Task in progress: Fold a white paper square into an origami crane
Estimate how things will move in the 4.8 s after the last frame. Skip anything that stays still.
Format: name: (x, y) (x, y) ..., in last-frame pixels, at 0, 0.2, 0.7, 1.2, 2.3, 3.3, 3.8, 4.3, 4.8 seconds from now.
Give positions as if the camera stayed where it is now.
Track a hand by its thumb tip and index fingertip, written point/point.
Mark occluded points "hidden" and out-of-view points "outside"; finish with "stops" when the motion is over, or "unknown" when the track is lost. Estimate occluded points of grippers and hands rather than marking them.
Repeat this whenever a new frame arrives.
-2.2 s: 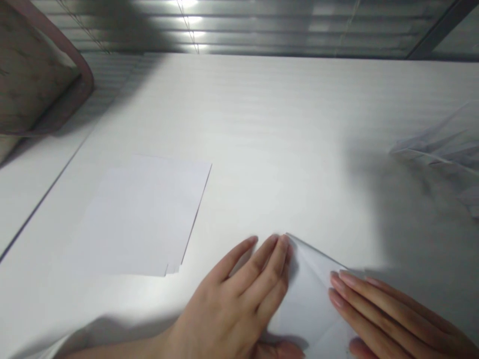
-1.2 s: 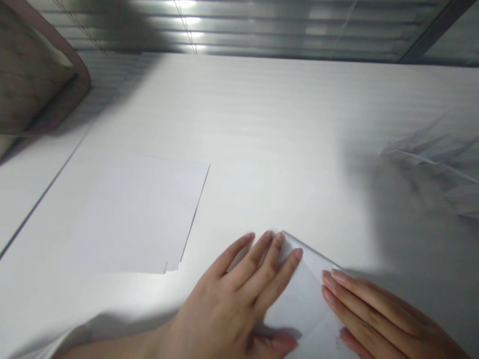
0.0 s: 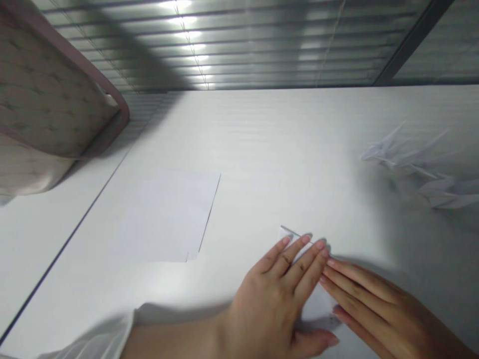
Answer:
partly folded white origami paper: (313, 299) (313, 300) (319, 303) (320, 302) (312, 300) (275, 269) (272, 264) stops
left hand: (340, 343)/(329, 258) (339, 335)/(330, 258) (322, 310)/(323, 246) (308, 293)/(330, 255) (307, 281)/(306, 237) (289, 314)/(322, 293) (304, 313)/(315, 292) outside/(332, 294) (349, 348)/(333, 281)
right hand: (347, 307)/(315, 283) (348, 306)/(319, 282) (352, 308)/(329, 284) (354, 307)/(328, 289) (354, 307)/(324, 288) (336, 252)/(336, 252) (337, 258)/(339, 264) (339, 258)/(345, 266) (339, 256)/(346, 265)

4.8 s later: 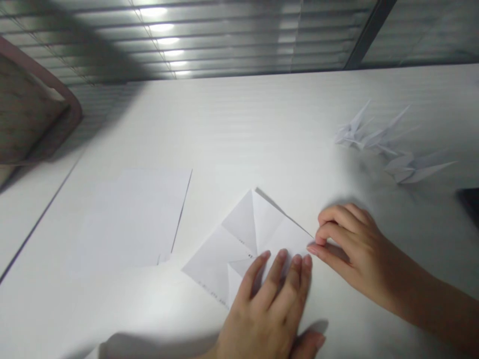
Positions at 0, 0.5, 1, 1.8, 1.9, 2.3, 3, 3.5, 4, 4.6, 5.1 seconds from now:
partly folded white origami paper: (251, 259) (251, 258) (250, 258) (250, 258) (249, 259) (230, 285) (291, 313) (294, 303) stops
left hand: (323, 328)/(309, 267) (330, 342)/(312, 272) (329, 338)/(310, 269) (329, 333)/(310, 267) (330, 337)/(309, 268) (310, 325)/(305, 266) (285, 282)/(288, 246) (290, 283)/(291, 245) stops
right hand: (313, 242)/(320, 250) (331, 236)/(333, 241) (322, 242)/(326, 249) (325, 241)/(323, 242) (325, 245)/(324, 245) (323, 246)/(316, 241) (314, 277)/(292, 257) (312, 268)/(291, 243) (311, 270)/(292, 242) (314, 265)/(290, 242) (323, 259)/(297, 233)

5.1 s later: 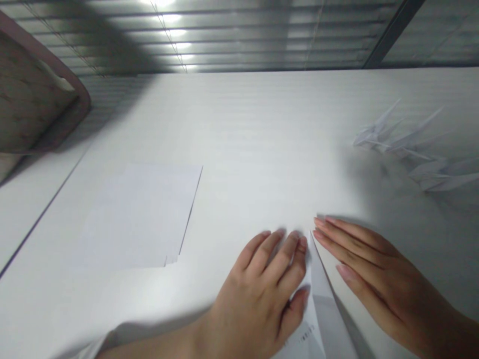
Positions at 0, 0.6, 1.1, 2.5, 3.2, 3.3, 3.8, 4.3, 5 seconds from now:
partly folded white origami paper: (314, 314) (319, 315) (320, 322) (319, 324) (319, 327) (320, 326) (316, 323) (321, 287) (348, 271)
left hand: (308, 292)/(308, 252) (310, 287)/(304, 242) (300, 292)/(304, 253) (302, 306)/(315, 264) (303, 303)/(315, 261) (304, 303)/(316, 260) (299, 302)/(310, 262) (288, 290)/(279, 246) (301, 299)/(292, 254)
right hand: (343, 268)/(316, 239) (329, 265)/(307, 241) (324, 265)/(304, 242) (324, 253)/(301, 232) (311, 237)/(296, 226) (314, 241)/(295, 226) (319, 269)/(298, 226) (330, 292)/(316, 232) (347, 337)/(318, 283)

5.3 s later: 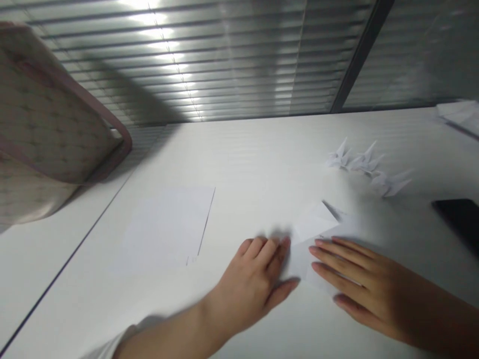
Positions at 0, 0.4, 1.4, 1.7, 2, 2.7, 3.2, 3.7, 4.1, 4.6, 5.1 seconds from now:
partly folded white origami paper: (326, 249) (328, 253) (324, 244) (320, 240) (319, 237) (319, 236) (322, 234) (323, 239) stops
left hand: (296, 287)/(289, 247) (300, 280)/(305, 250) (307, 279)/(309, 246) (300, 266)/(306, 246) (296, 269)/(314, 249) (305, 272)/(313, 250) (303, 272)/(312, 249) (326, 320)/(318, 271) (319, 319)/(313, 272) (308, 308)/(294, 267) (274, 261)/(275, 246)
right hand: (338, 289)/(311, 270) (362, 295)/(319, 274) (343, 272)/(322, 273) (327, 240)/(327, 242) (329, 234)/(330, 238) (330, 235)/(330, 237) (328, 247)/(308, 239) (329, 255)/(307, 245) (330, 258)/(308, 242) (330, 266)/(305, 240) (330, 268)/(305, 242)

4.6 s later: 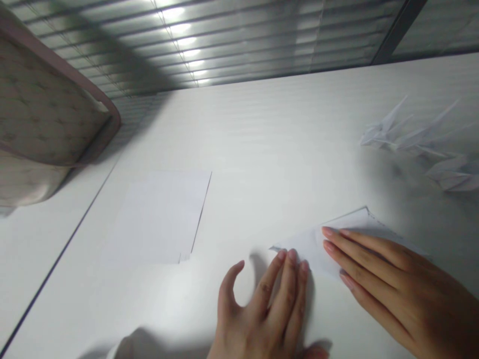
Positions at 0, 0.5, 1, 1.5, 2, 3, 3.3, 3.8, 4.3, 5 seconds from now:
left hand: (321, 334)/(305, 275) (279, 267)/(282, 251) (279, 252)/(279, 254) (267, 250)/(279, 254) (271, 252)/(276, 257) (334, 350)/(330, 288) (332, 346)/(328, 276) (304, 315)/(313, 272) (303, 313)/(313, 272) (309, 353)/(288, 266)
right hand: (354, 283)/(322, 247) (354, 285)/(322, 250) (356, 285)/(323, 251) (355, 285)/(324, 252) (357, 281)/(324, 253) (363, 282)/(328, 253) (363, 281)/(330, 257) (364, 283)/(332, 261) (362, 285)/(330, 259) (369, 284)/(332, 258)

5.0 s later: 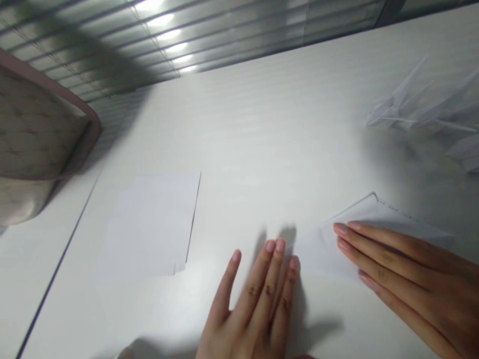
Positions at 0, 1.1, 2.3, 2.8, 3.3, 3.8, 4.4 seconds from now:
partly folded white origami paper: (361, 241) (286, 342) (272, 313) (277, 314) (279, 316) (276, 314) (273, 315)
left hand: outside/(292, 270) (304, 301)/(312, 273) (315, 320)/(320, 296) (314, 318)/(321, 291) (312, 314)/(316, 292) (313, 317)/(318, 298) (313, 320)/(319, 295)

